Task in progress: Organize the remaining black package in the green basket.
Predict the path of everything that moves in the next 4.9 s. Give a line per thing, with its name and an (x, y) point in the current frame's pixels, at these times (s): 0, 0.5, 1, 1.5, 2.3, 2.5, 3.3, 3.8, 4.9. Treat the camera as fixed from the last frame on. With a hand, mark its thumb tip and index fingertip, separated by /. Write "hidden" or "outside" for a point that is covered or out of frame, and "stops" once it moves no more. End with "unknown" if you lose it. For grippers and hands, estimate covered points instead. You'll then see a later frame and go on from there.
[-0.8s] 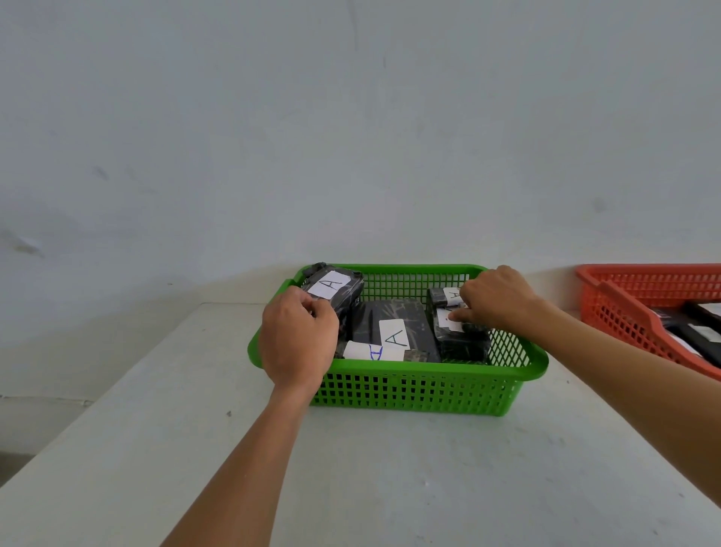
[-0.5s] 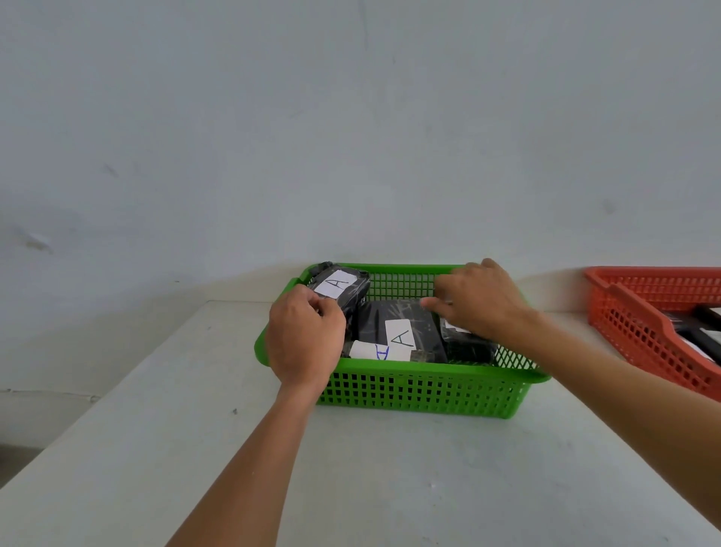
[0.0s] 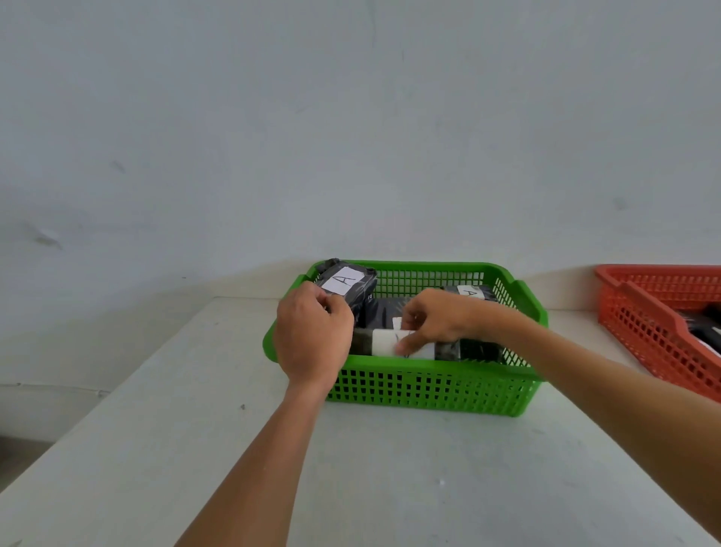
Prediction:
bulky black package with A label: (346, 288) (349, 287) (352, 287) (345, 288) (345, 288) (345, 288) (367, 266) (340, 297) (337, 287)
slim black package with blue A label: (401, 344) (430, 338) (433, 319) (387, 342) (367, 352) stops
left hand: (324, 298)/(330, 307) (323, 298)/(328, 305) (333, 300)/(315, 289) (291, 284)/(298, 281) (290, 281)/(304, 288) stops
right hand: (395, 348)/(406, 339) (434, 334)/(429, 330) (437, 308)/(440, 310) (388, 332)/(385, 340) (394, 304)/(416, 309) (384, 278)/(393, 276) (387, 280)/(367, 233) (369, 305)/(332, 264) (361, 275)/(369, 271)

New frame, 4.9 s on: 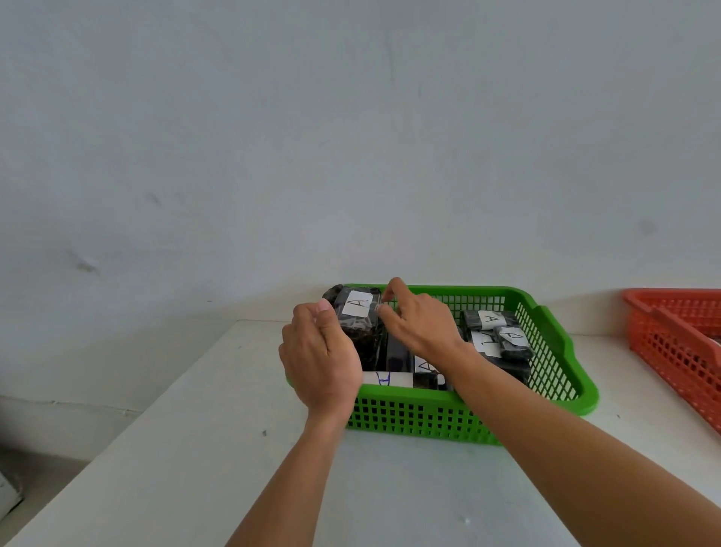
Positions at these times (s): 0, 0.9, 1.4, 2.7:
left hand: (315, 308)/(328, 315) (316, 309)/(329, 320) (321, 305)/(337, 326) (382, 314)/(376, 342)
right hand: (380, 301)/(388, 297) (377, 283)/(392, 312) (414, 322)/(443, 344) (497, 323)/(511, 341)

